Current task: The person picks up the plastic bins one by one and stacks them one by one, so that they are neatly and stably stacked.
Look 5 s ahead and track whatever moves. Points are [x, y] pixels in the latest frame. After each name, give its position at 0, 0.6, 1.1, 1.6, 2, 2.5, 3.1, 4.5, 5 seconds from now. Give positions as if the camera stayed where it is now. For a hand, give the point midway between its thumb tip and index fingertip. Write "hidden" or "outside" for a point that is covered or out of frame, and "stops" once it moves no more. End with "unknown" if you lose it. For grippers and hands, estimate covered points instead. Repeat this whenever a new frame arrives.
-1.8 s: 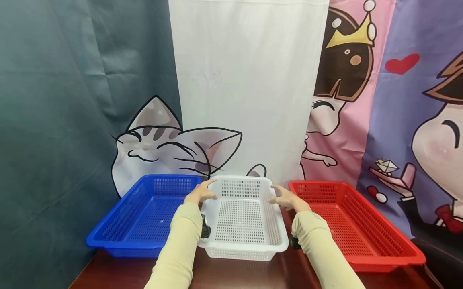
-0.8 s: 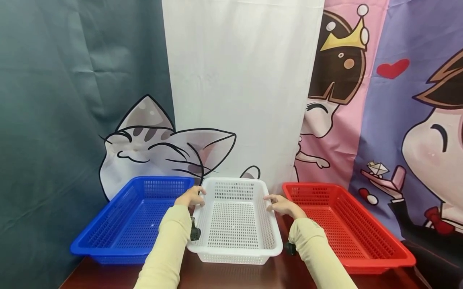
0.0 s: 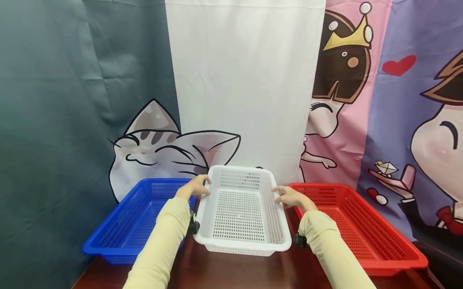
white plastic basket: [240, 210] [226, 197] [215, 189] [192, 185] [169, 189] [154, 195] [149, 205] [157, 221] [156, 221]
left hand: [208, 190] [195, 176] [184, 164] [162, 155] [137, 157] [118, 160] [120, 176] unknown
right hand: [274, 198] [260, 187] [252, 179] [232, 177] [209, 182] [190, 187] [189, 195] [190, 205] [190, 205]

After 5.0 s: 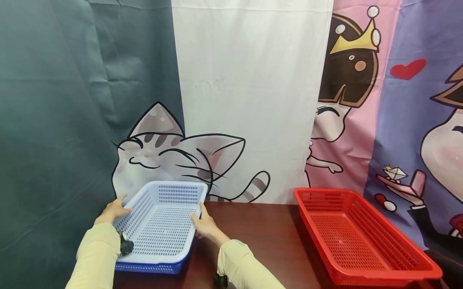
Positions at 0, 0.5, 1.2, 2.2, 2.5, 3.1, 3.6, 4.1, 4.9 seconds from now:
white plastic basket: [160, 225] [163, 226] [191, 214] [231, 217] [237, 219] [245, 224] stops
blue plastic basket: [152, 267] [155, 268] [185, 262] [230, 264] [234, 265] [246, 275] [242, 279] outside outside
right hand: [194, 209] [199, 212] [226, 199] [269, 202] [277, 208] [283, 215] [283, 218] [289, 212] [327, 206]

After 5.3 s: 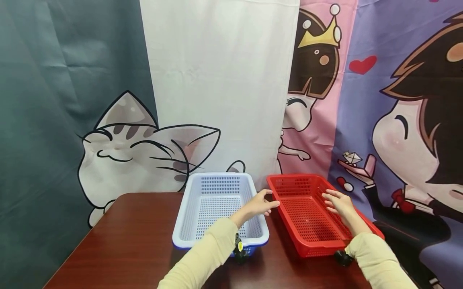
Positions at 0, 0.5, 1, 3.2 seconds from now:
red plastic basket: [318, 214] [318, 214] [319, 215] [316, 190]
left hand: [277, 200] [289, 208] [292, 216] [281, 185]
right hand: [327, 193] [357, 198] [362, 211] unknown

